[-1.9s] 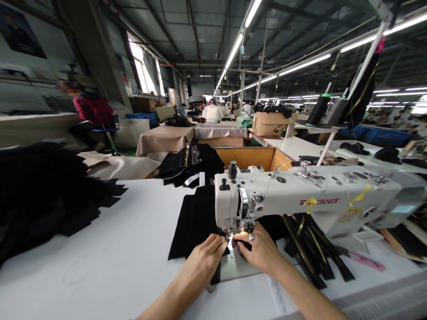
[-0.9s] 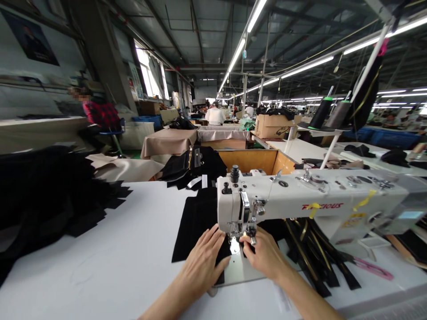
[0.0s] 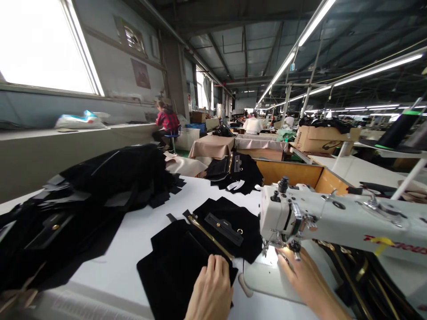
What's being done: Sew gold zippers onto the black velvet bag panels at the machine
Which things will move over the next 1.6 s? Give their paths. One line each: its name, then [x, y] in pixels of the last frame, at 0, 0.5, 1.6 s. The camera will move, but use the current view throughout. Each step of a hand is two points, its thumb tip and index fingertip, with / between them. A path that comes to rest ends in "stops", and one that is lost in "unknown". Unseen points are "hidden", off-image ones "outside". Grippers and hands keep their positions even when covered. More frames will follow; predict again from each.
black velvet bag panel with gold zipper: [207, 240] [197, 238] [193, 241]
left hand: [225, 284]/[227, 264] [222, 242]/[223, 252] [190, 220]/[192, 220]

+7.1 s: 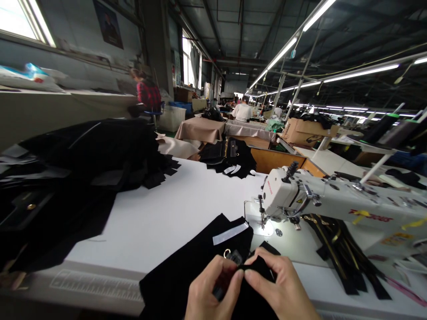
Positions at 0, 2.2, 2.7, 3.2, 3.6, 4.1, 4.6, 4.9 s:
black velvet bag panel with gold zipper: [223, 276] [243, 275] [207, 276] [211, 241] [211, 248] [212, 252] [212, 253] [215, 258]
right hand: [244, 271]/[245, 278] [261, 253]/[259, 254] [252, 281]/[249, 278] [257, 281]/[241, 278] [244, 292]/[227, 286] unknown

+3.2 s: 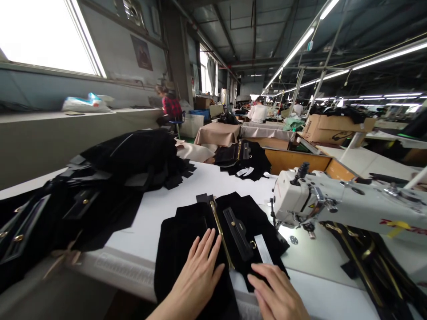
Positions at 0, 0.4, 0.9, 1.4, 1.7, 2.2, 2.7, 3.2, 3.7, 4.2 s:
black velvet bag panel with gold zipper: [220, 242] [220, 249] [221, 252] [220, 253] [222, 259] [222, 265] [222, 266] [222, 263] [225, 261] [228, 262]
left hand: [217, 264]/[224, 239] [212, 276]/[223, 241] [209, 278]/[223, 247] unknown
right hand: [266, 289]/[248, 283] [251, 298]/[234, 288] unknown

